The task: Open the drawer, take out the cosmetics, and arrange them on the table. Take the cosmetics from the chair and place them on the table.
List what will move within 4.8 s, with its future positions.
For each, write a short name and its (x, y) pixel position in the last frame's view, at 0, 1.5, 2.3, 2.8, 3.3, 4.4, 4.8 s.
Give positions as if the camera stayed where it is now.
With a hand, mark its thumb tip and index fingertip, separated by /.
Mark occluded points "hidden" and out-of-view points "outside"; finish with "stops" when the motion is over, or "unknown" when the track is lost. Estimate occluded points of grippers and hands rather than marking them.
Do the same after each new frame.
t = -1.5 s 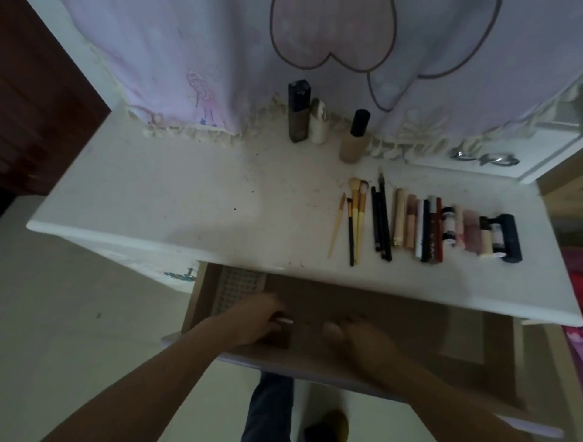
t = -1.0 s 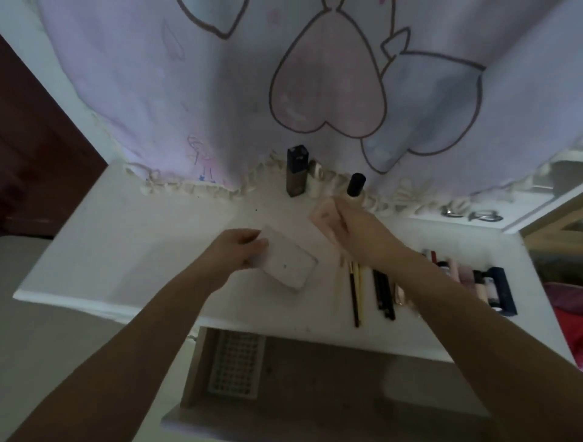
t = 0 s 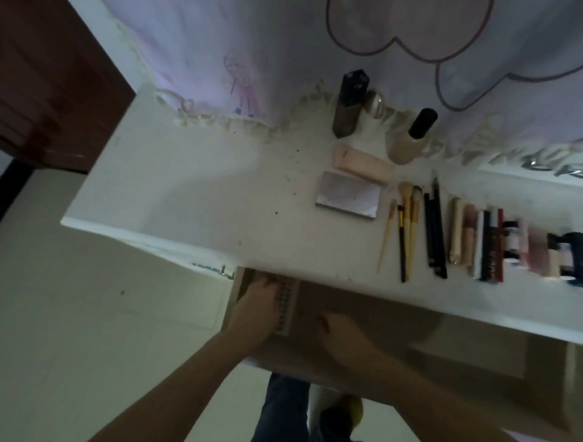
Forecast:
wooden drawer with lilac front: (405, 360) (405, 360) (405, 360) (394, 367) (411, 369) outside outside
clear false eyelash tray: (281, 305) (284, 155) (289, 161) stops
left hand: (272, 296)/(283, 284) (271, 158)/(258, 150) (315, 275)/(324, 285) (326, 367)/(328, 360) (366, 320)/(334, 314) (528, 309)/(524, 245) outside
right hand: (316, 318)/(310, 318) (308, 161)/(299, 158) (391, 274)/(374, 265) (475, 419)/(480, 428) (505, 394)/(493, 372) outside outside

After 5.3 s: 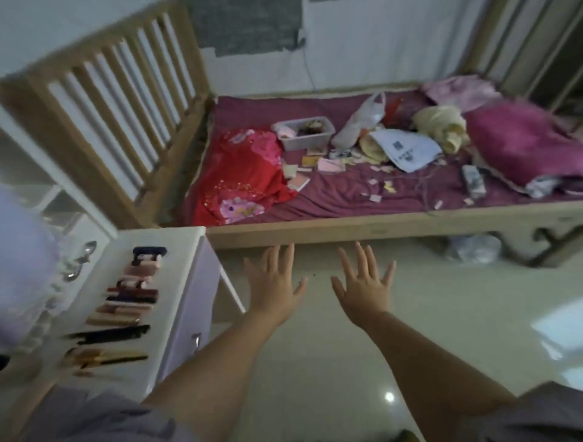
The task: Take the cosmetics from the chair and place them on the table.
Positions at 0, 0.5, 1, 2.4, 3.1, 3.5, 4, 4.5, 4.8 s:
left hand: (305, 275)/(288, 240) outside/(524, 392) outside unknown
right hand: (333, 275)/(342, 248) outside outside unknown

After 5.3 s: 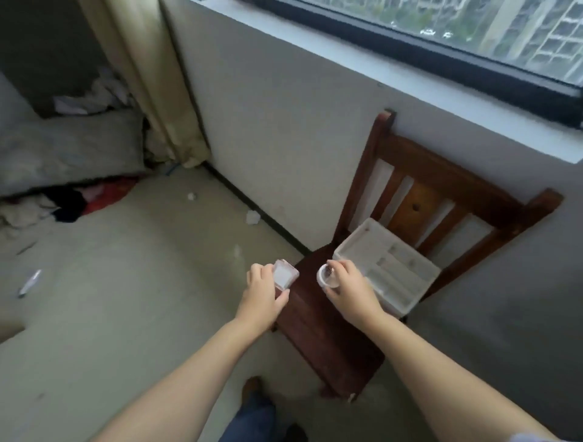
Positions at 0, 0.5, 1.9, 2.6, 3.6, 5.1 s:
small pink square compact: (284, 274) outside hidden hidden hidden hidden
small round white jar: (328, 276) (52, 417) hidden hidden hidden hidden
left hand: (287, 287)/(275, 268) outside unknown
right hand: (322, 283)/(328, 259) (47, 437)/(41, 399) unknown

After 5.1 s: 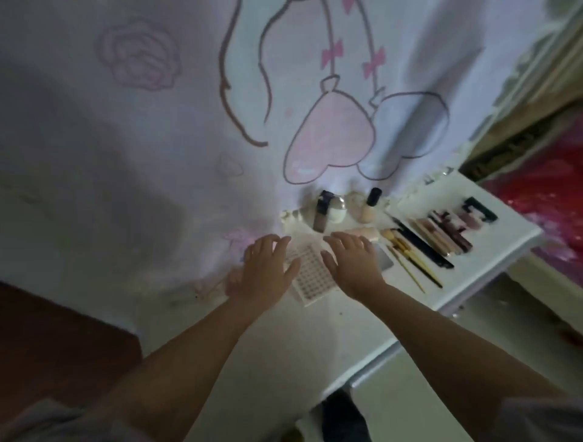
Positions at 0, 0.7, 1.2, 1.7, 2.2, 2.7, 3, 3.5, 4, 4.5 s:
left hand: (296, 256)/(287, 238) outside unknown
right hand: (324, 251)/(325, 237) outside unknown

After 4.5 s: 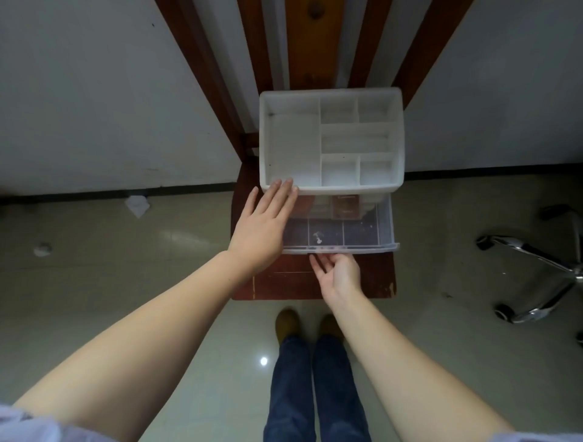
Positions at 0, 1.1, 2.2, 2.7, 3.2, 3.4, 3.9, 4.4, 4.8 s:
clear plastic organizer drawer: (335, 226) (324, 229) (327, 199) hidden hidden hidden hidden hidden hidden
rounded pink case: (302, 206) hidden (297, 219) (223, 263) outside outside hidden hidden hidden
clear square eyeshadow case: (346, 207) (339, 224) (346, 220) (288, 230) outside outside hidden hidden hidden
left hand: (273, 224)/(293, 183) (299, 224)/(311, 202) (308, 235)/(289, 191) (242, 282)/(206, 234) outside outside unknown
right hand: (326, 258)/(328, 242) (340, 234)/(340, 202) (342, 233)/(346, 189) (297, 243)/(287, 204) outside outside unknown

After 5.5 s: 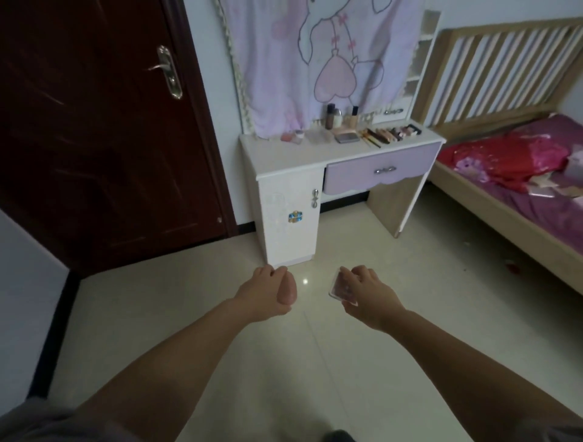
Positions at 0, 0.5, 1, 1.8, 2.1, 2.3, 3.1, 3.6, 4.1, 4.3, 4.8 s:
rounded pink case: (287, 288) (312, 174) (331, 141) (347, 145) (345, 149) (345, 149) hidden hidden hidden hidden hidden
clear square eyeshadow case: (343, 286) (346, 165) (352, 136) (356, 140) (358, 133) hidden hidden hidden hidden hidden hidden
left hand: (292, 303)/(285, 267) (316, 186)/(306, 166) (332, 150)/(328, 139) (349, 153)/(340, 143) (351, 123)/(346, 119) (365, 116)/(361, 112) (448, 241)/(475, 228) outside unknown
right hand: (343, 300)/(341, 266) (346, 179)/(344, 161) (353, 149)/(353, 140) (357, 148)/(353, 144) (365, 118)/(367, 118) (376, 123)/(385, 116) (454, 264)/(489, 274) outside unknown

